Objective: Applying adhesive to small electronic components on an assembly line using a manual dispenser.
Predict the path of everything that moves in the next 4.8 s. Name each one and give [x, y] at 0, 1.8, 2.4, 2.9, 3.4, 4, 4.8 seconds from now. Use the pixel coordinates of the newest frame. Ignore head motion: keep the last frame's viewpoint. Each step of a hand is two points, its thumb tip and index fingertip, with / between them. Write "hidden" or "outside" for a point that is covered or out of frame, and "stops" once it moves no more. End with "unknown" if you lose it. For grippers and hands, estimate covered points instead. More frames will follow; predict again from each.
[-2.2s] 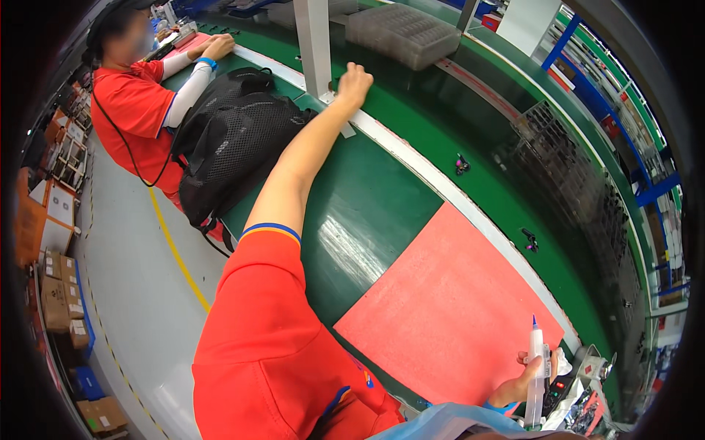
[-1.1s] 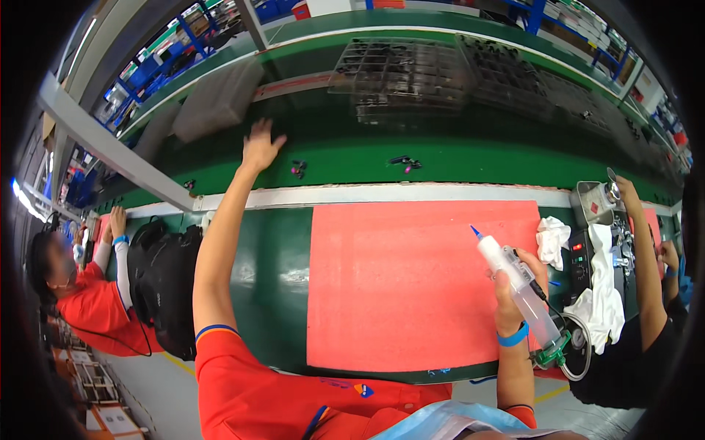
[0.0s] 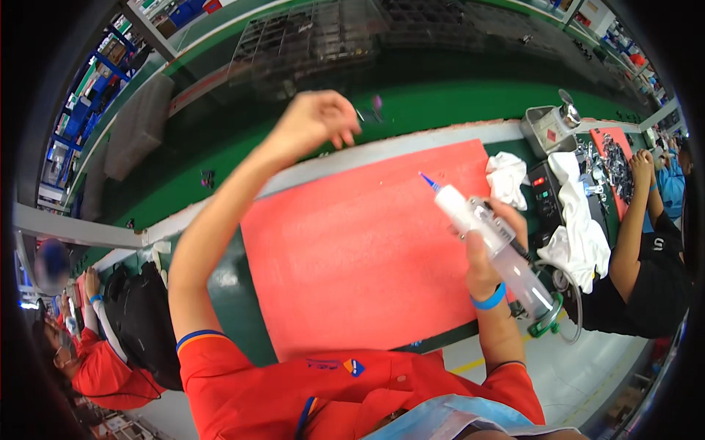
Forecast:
adhesive syringe dispenser with blue tip: [496, 251] [471, 246] [485, 261] [465, 263] [467, 261] [493, 262] [485, 246]
black earbud assembly with magenta part: [369, 110] hidden [362, 227] [366, 228] [336, 186] [304, 143] [277, 153]
right hand: [467, 237]/[492, 199] [432, 225]/[449, 203] [460, 246]/[483, 203] [430, 239]/[444, 212] [431, 238]/[444, 213] [469, 254]/[495, 206] [454, 233]/[478, 200]

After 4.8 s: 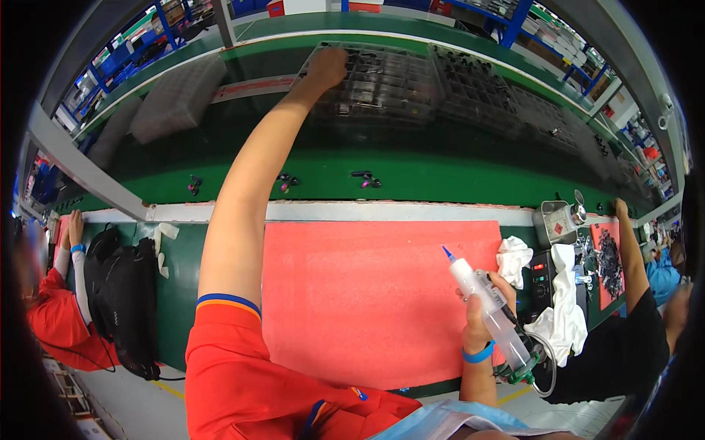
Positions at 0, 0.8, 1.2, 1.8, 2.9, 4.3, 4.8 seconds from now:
black earbud assembly with magenta part: hidden [423, 151] [431, 259] [437, 267] [435, 271] [420, 274] [417, 270]
left hand: [350, 70]/[346, 65] [403, 133]/[402, 136] [415, 247]/[415, 249] [419, 254]/[421, 257] [418, 256]/[421, 258] [415, 258]/[419, 259] [416, 250]/[421, 252]
right hand: [470, 298]/[494, 275] [473, 306]/[498, 280] [474, 298]/[495, 274] [453, 288]/[474, 272] [458, 286]/[474, 271] unknown

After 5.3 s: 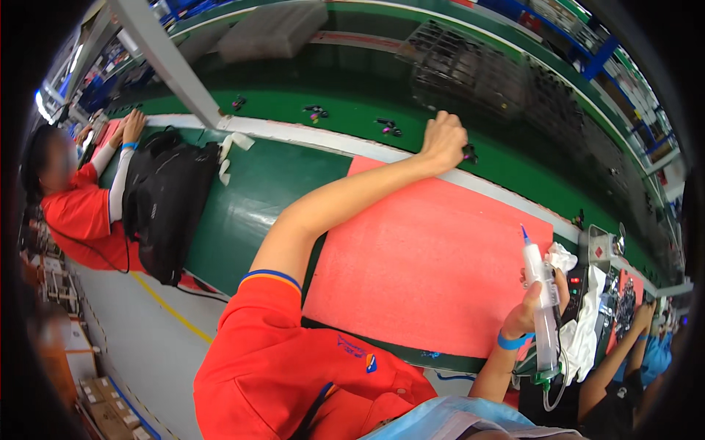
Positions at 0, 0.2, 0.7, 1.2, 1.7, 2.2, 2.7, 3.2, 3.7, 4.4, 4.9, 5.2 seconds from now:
adhesive syringe dispenser with blue tip: [543, 308] [541, 305] [538, 309] [537, 303] [538, 304] [540, 305] [523, 303] [520, 299] [520, 299] [541, 307] [522, 306] [519, 306]
black earbud assembly with magenta part: [468, 154] [467, 150] [393, 125] stops
black earbud assembly with magenta part: hidden hidden hidden hidden hidden [490, 170] [495, 234] [495, 234] [494, 235] [499, 232] [483, 237] [481, 238]
left hand: [458, 146]/[462, 143] [456, 143]/[457, 139] [416, 45]/[415, 40] [420, 54]/[419, 50] [422, 46]/[422, 38] [471, 162]/[470, 162] [478, 227]/[474, 227] [477, 229]/[475, 230] [476, 230]/[474, 229] [477, 227]/[481, 229] [475, 230]/[480, 229] [474, 232]/[480, 231]
right hand: [537, 282]/[559, 271] [536, 284]/[558, 271] [530, 289]/[553, 277] [530, 287]/[551, 275] [526, 285]/[549, 273] [531, 282]/[552, 269] [508, 273]/[532, 261] [499, 268]/[519, 258] [501, 269]/[520, 257] [533, 289]/[559, 273] [506, 276]/[528, 261] [502, 273]/[523, 259]

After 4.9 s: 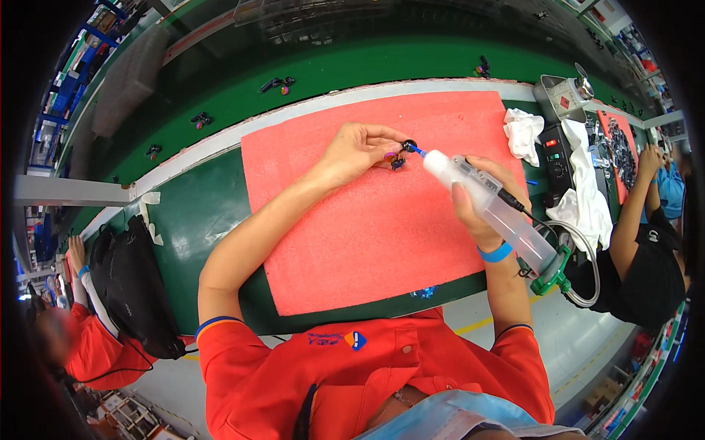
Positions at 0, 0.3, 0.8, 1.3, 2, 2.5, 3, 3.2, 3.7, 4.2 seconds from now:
adhesive syringe dispenser with blue tip: [491, 211] [489, 210] [492, 205] [524, 199] [509, 190] [510, 191] [511, 193] [511, 189] [529, 202] [506, 204]
black earbud assembly with magenta part: [403, 153] [402, 155] [404, 156] [349, 87] [283, 93] stops
black earbud assembly with magenta part: [483, 68] [483, 68] [483, 68] [483, 68] [483, 68] [483, 68] [483, 68] [483, 68] [452, 70] [425, 146]
left hand: [398, 145]/[407, 140] [399, 148]/[407, 142] [401, 148]/[411, 142] [360, 75]/[363, 71] [188, 121]/[165, 118] [156, 148]/[139, 149] [398, 58]/[388, 49] [417, 55]/[420, 43] [441, 70]/[448, 67] [404, 147]/[404, 146]
right hand: [455, 184]/[475, 155] [450, 182]/[467, 154] [454, 180]/[469, 156] [502, 178]/[523, 149] [483, 169]/[502, 139] [482, 166]/[498, 142] [481, 167]/[502, 141] [489, 165]/[512, 139] [511, 173]/[531, 146] [475, 181]/[490, 151]

